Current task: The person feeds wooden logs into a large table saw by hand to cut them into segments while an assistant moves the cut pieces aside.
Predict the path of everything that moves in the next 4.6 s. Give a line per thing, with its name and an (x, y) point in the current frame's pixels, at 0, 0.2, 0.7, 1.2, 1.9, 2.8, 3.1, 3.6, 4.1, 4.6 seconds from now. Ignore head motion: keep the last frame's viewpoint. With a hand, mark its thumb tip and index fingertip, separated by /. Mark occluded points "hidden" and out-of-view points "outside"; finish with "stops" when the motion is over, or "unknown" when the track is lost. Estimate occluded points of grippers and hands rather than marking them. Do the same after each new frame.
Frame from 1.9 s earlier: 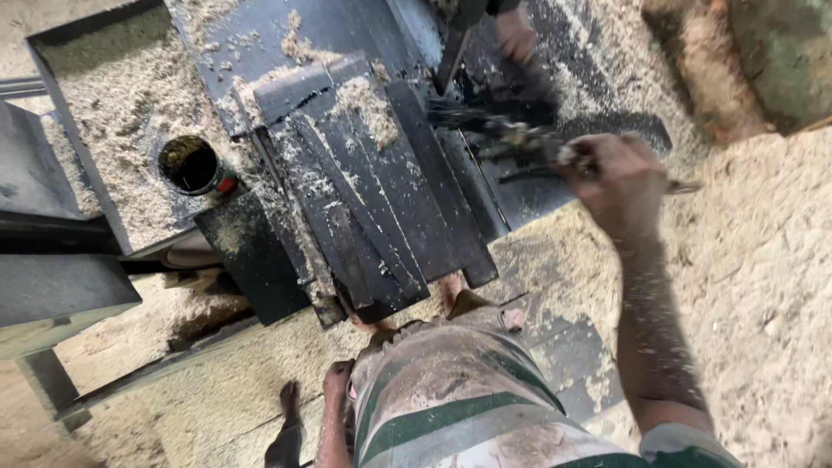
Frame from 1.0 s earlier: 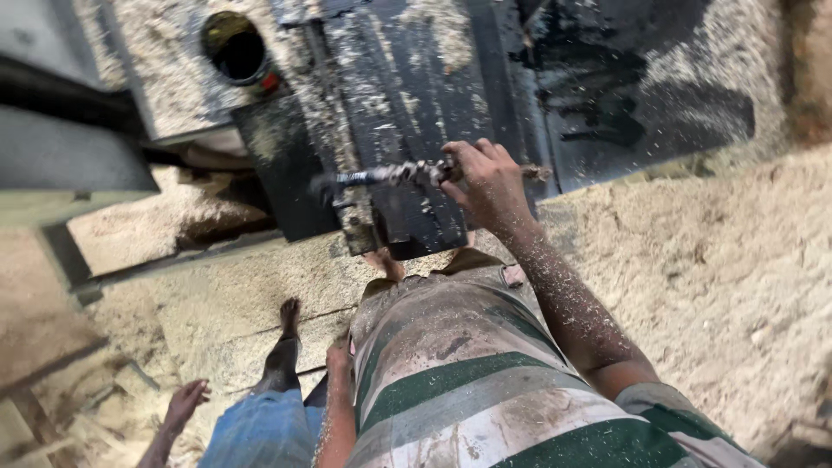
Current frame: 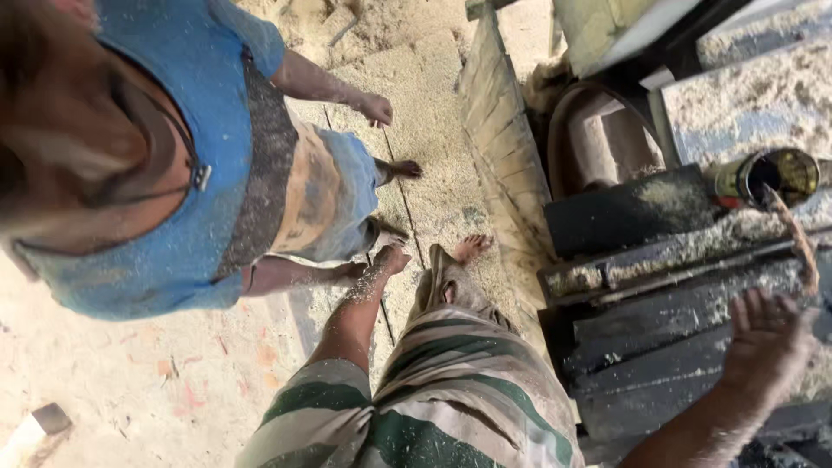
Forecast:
greenish-grey log: outside outside outside outside outside outside outside outside outside (673, 441)
left hand: (417, 253)/(402, 251) (435, 259)/(420, 262) (419, 350)/(413, 353) outside (403, 465)/outside outside/(475, 462) outside outside outside outside
right hand: (801, 310)/(777, 298) (713, 325)/(707, 314) (671, 447)/(672, 433) outside outside outside outside outside outside outside

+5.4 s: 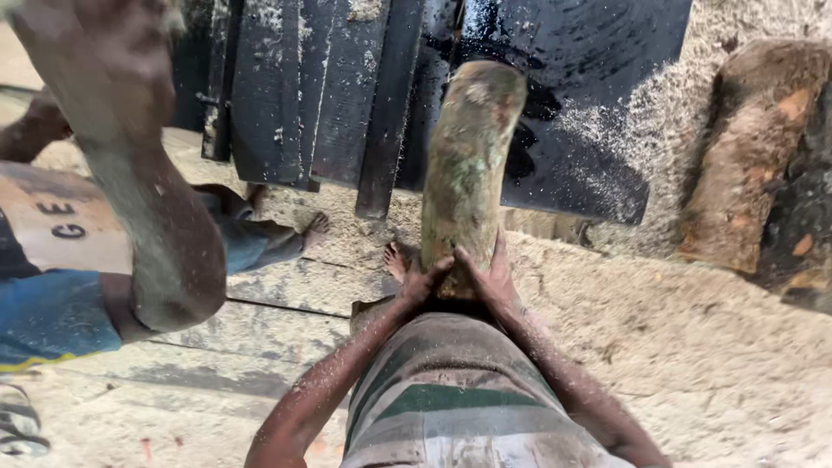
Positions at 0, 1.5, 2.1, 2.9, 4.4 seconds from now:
greenish-grey log: (468, 175) (456, 47) (460, 16) (462, 4) outside
left hand: (451, 262)/(437, 247) (430, 132)/(413, 139) (437, 72)/(412, 106) (463, 63)/(430, 106) (377, 170)/(378, 177)
right hand: (458, 252)/(505, 225) (439, 113)/(485, 96) (446, 55)/(495, 47) (471, 26)/(499, 35) outside/(529, 14)

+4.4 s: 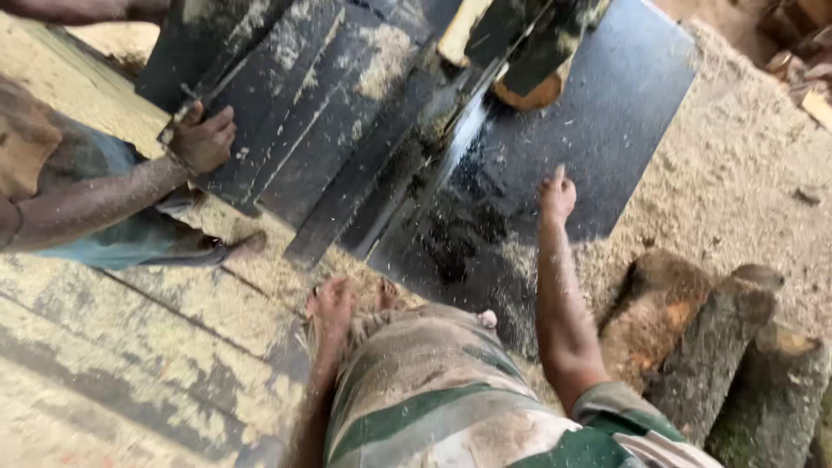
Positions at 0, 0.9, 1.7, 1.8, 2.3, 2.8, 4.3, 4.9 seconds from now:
greenish-grey log: (539, 72) (496, 273) (455, 291) (459, 276) (499, 195) (511, 138) (526, 101) (527, 200)
left hand: (353, 275)/(349, 276) (447, 372)/(424, 331) (390, 394)/(393, 325) (389, 375)/(399, 316) (406, 261)/(442, 228) (444, 183)/(459, 154) (309, 296)/(305, 305) (310, 332)/(279, 328)
right hand: (560, 159)/(550, 173) (488, 332)/(486, 325) (430, 343)/(476, 325) (435, 321)/(481, 307) (478, 231)/(518, 229) (512, 154)/(535, 164) (514, 136)/(526, 143) (389, 267)/(392, 242)

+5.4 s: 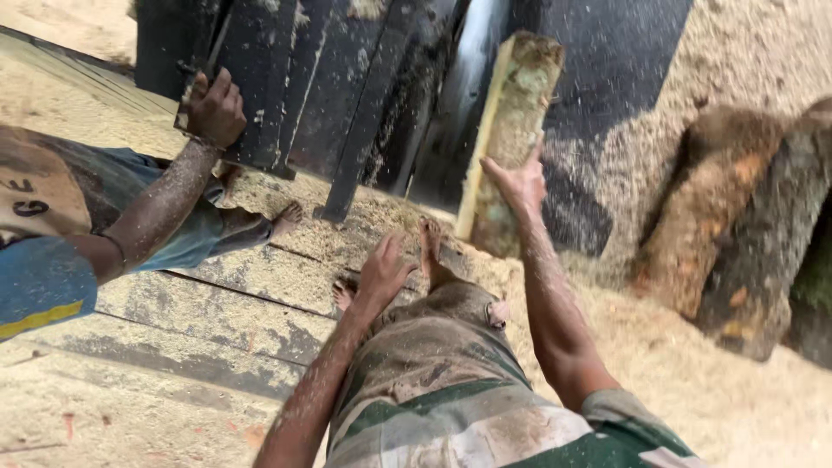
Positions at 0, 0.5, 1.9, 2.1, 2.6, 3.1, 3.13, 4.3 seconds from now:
greenish-grey log: (511, 143) (435, 102) outside outside hidden hidden hidden hidden
orange-brown log: (702, 211) (702, 211) (702, 211) (702, 211) (702, 211) (702, 211) (702, 211) (617, 114)
left hand: (409, 265)/(399, 235) (380, 183)/(388, 155) (386, 8)/outside outside outside (290, 230)/(278, 221) (287, 235)/(273, 227) (374, 185)/(362, 186)
right hand: (480, 162)/(548, 134) (403, 111)/(466, 98) outside/(441, 10) outside (534, 121)/(516, 125) (502, 177)/(492, 178) (500, 181)/(491, 182) (642, 85)/(657, 114)

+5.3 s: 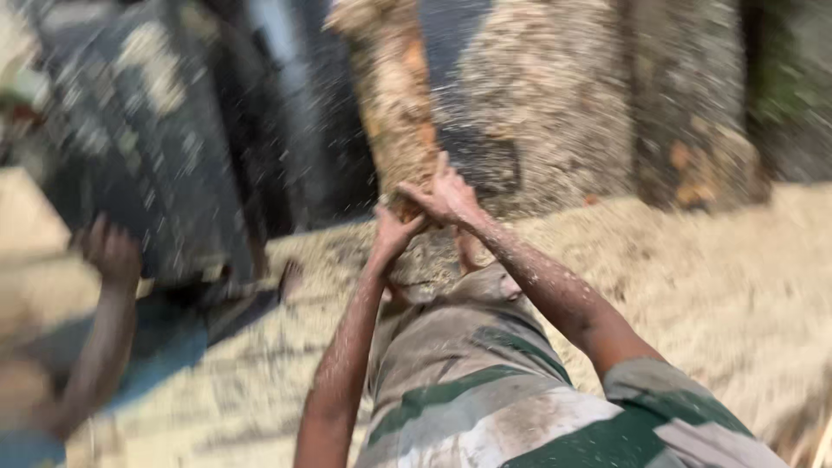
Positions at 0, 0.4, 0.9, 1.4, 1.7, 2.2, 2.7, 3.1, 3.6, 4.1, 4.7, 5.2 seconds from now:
orange-brown log: (397, 97) (339, 98) (351, 117) (336, 110) (307, 83) (278, 32) (310, 16) outside outside outside outside outside
left hand: (427, 219)/(393, 203) (391, 200)/(403, 199) (407, 231)/(398, 221) (401, 204)/(358, 209) (380, 180)/(335, 189) (352, 143)/(327, 149) (339, 106)/(341, 116) (329, 81)/(339, 102) (304, 31)/(278, 79) (284, 29)/(263, 81) (338, 209)/(326, 215) (314, 180)/(265, 169)
right hand: (400, 192)/(445, 155) (372, 181)/(408, 145) (382, 203)/(412, 157) (379, 192)/(401, 144) (350, 162)/(369, 118) (315, 120)/(344, 80) (324, 92)/(365, 73) (343, 75)/(369, 70) (293, 5)/(314, 0) (293, 10)/(308, 9) (266, 2)/outside (447, 50)/(484, 21)

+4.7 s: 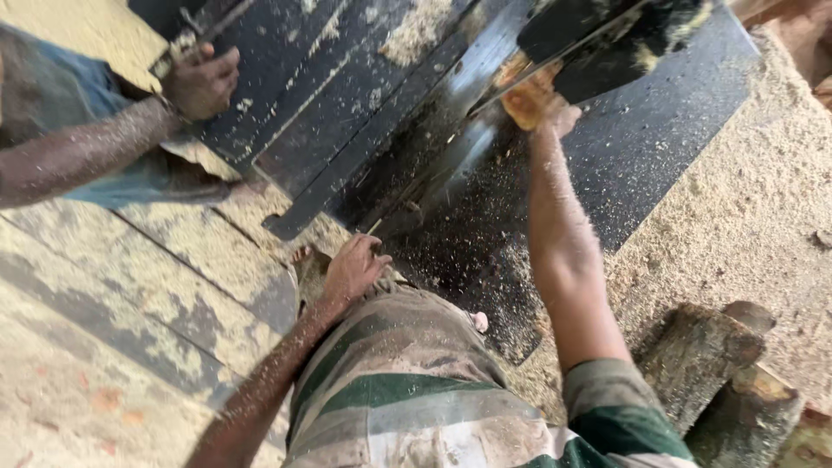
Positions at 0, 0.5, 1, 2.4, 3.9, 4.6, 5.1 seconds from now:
orange-brown log: (536, 85) (583, 18) (583, 18) (461, 147) (506, 83) (522, 109) (534, 129)
left hand: (391, 259)/(378, 242) (407, 223)/(395, 172) (390, 313)/(385, 293) (415, 239)/(395, 175) (454, 134)/(461, 102) (298, 246)/(307, 241) (268, 279)/(294, 286)
right hand: (538, 94)/(569, 101) (562, 286)/(593, 302) (501, 289)/(501, 276) (423, 195)/(471, 194) (509, 123)/(527, 128) (533, 125)/(528, 125) (346, 208)/(366, 184)

